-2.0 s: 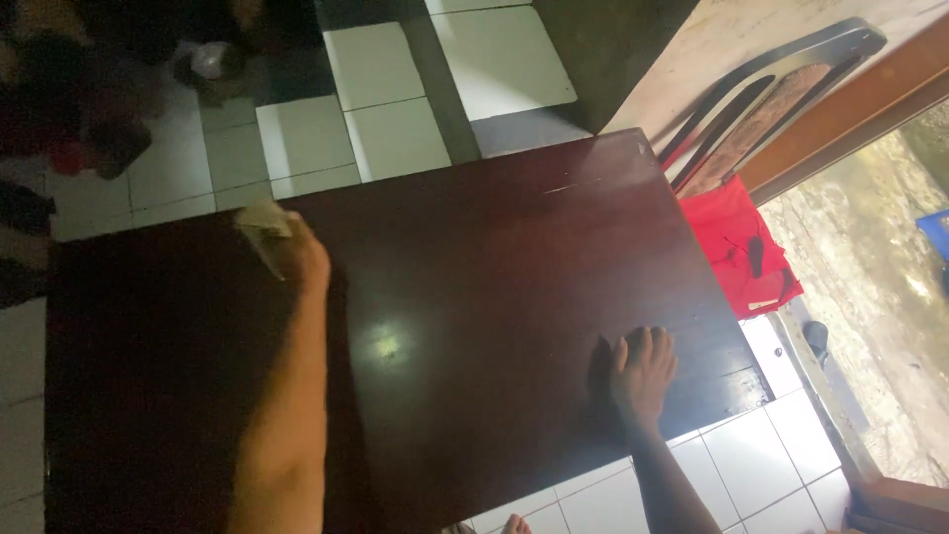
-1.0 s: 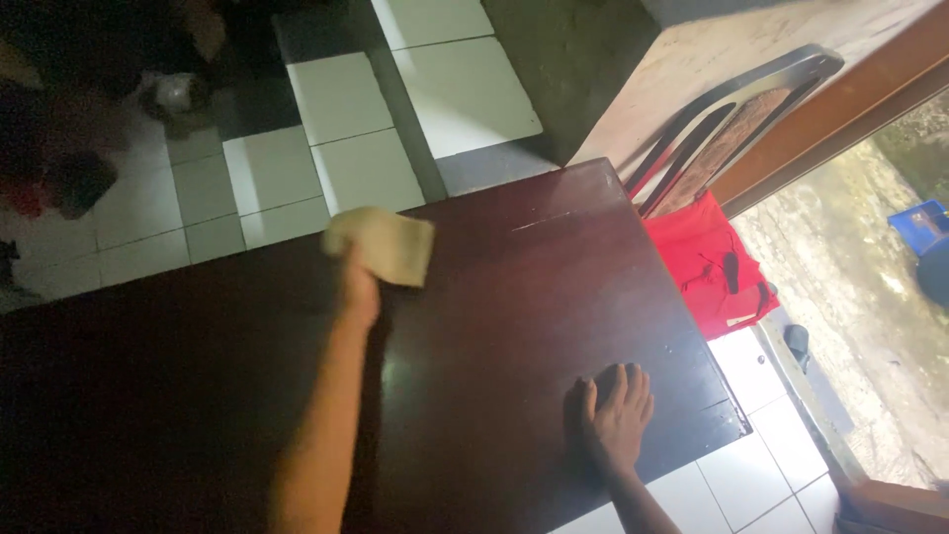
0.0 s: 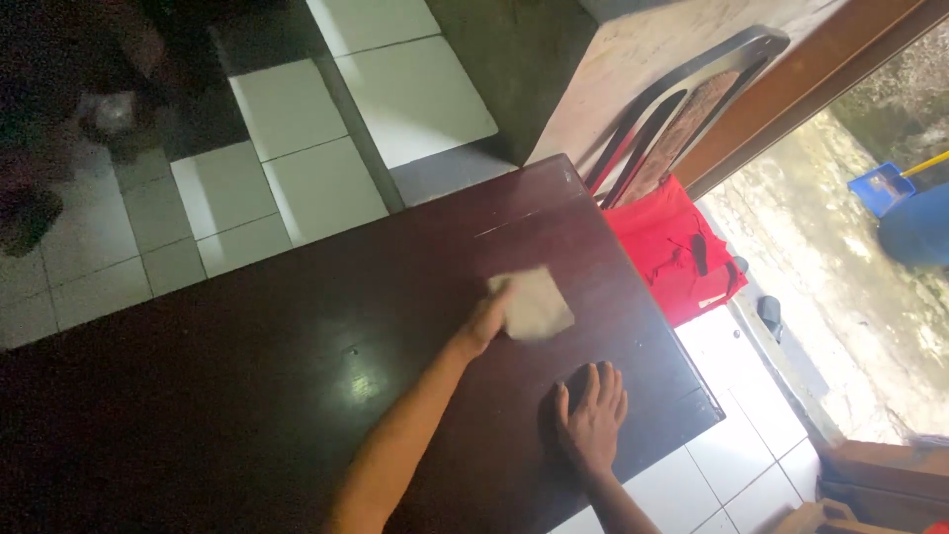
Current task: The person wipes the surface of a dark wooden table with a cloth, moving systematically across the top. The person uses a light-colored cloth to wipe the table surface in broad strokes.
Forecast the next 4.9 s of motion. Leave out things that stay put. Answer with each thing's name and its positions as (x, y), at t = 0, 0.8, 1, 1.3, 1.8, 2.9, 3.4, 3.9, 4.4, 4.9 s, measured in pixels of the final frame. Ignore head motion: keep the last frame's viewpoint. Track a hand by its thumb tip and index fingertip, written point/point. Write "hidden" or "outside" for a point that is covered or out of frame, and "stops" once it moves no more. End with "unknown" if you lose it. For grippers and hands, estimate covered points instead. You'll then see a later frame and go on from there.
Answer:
light beige cloth: (531, 303) (461, 222) (533, 252) (537, 275) (361, 237) (291, 321) (312, 332) (507, 392) (308, 281) (493, 315)
left hand: (508, 280)/(523, 291) (500, 239)/(477, 226) (565, 281)/(552, 264) (514, 266)/(528, 274) (397, 235)/(383, 236) (277, 332)/(287, 306) (362, 319)/(358, 340) (542, 407)/(526, 410) (350, 284)/(359, 310) (535, 337)/(518, 322)

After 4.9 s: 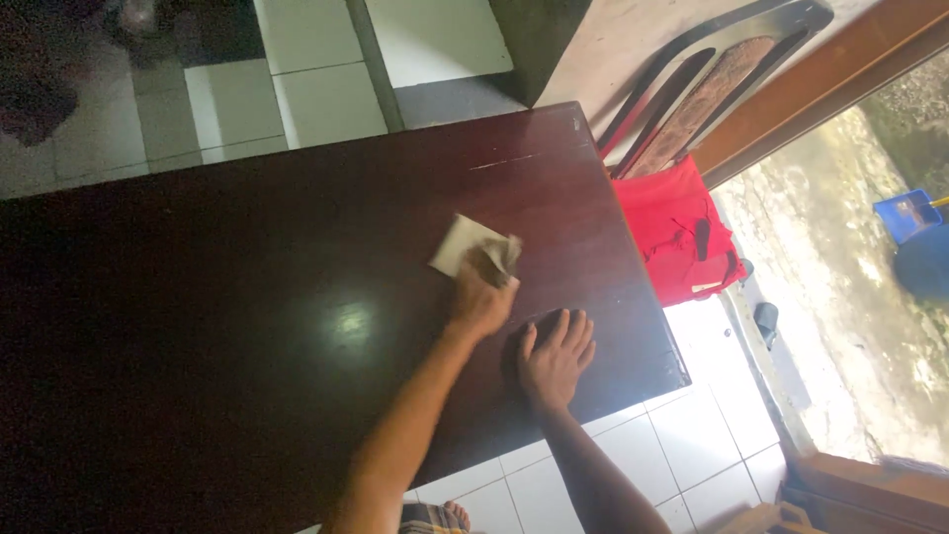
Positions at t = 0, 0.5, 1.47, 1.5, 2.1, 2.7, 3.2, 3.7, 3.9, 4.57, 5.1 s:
light beige cloth: (474, 251) (473, 230) (570, 246) (568, 245) (250, 212) (416, 306) (219, 266) (304, 289) (390, 301) (150, 341) (408, 316)
left hand: (512, 278)/(498, 262) (439, 218)/(442, 215) (608, 241)/(581, 258) (585, 240)/(568, 251) (282, 219)/(248, 214) (449, 328)/(434, 339) (210, 282)/(229, 265) (357, 296)/(354, 299) (430, 302)/(432, 321) (202, 330)/(174, 320) (453, 324)/(446, 340)

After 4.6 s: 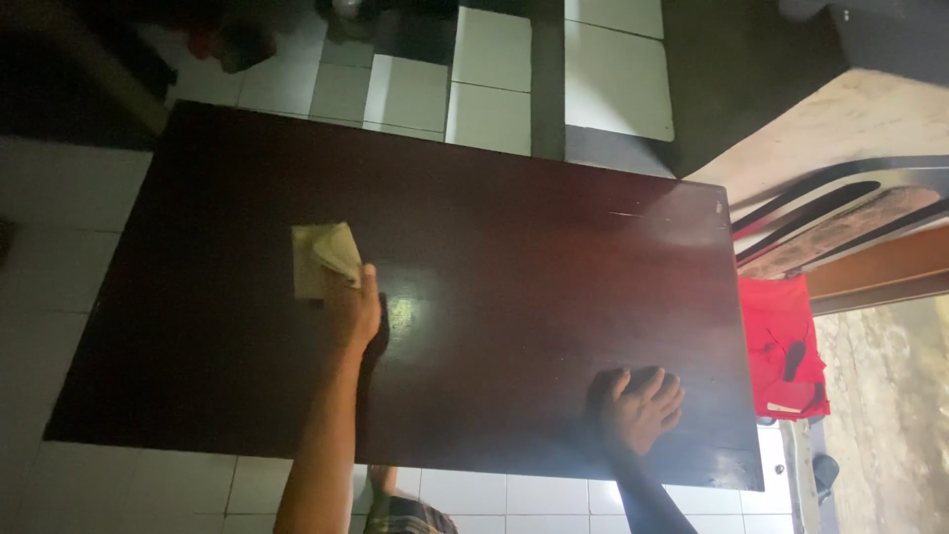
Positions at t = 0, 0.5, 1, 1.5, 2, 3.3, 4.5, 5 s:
light beige cloth: (325, 260) (524, 321) (368, 281) (435, 318) (557, 313) (450, 181) (547, 244) (463, 176)
left hand: (367, 266)/(342, 250) (564, 342)/(550, 355) (386, 307)/(387, 289) (482, 328)/(463, 315) (520, 297)/(534, 295) (429, 173)/(444, 171) (575, 279)/(571, 256) (442, 172)/(451, 166)

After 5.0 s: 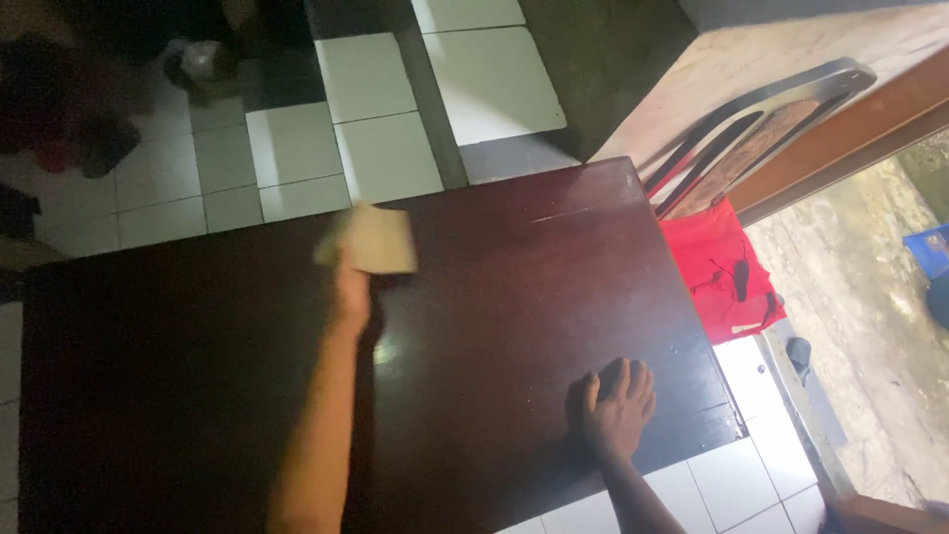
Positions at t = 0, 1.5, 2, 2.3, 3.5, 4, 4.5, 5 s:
light beige cloth: (371, 240) (530, 333) (578, 286) (564, 293) (634, 226) (632, 192) (592, 198) (661, 162)
left hand: (346, 247)/(355, 232) (534, 306)/(531, 309) (557, 275)/(555, 249) (534, 274)/(554, 257) (510, 252)/(492, 233) (492, 266)/(466, 238) stops
right hand: (595, 378)/(623, 361) (562, 319)/(554, 315) (600, 282)/(594, 268) (604, 283)/(578, 271) (639, 211)/(632, 223) (615, 204)/(626, 184) (568, 208)/(582, 190) (656, 161)/(654, 161)

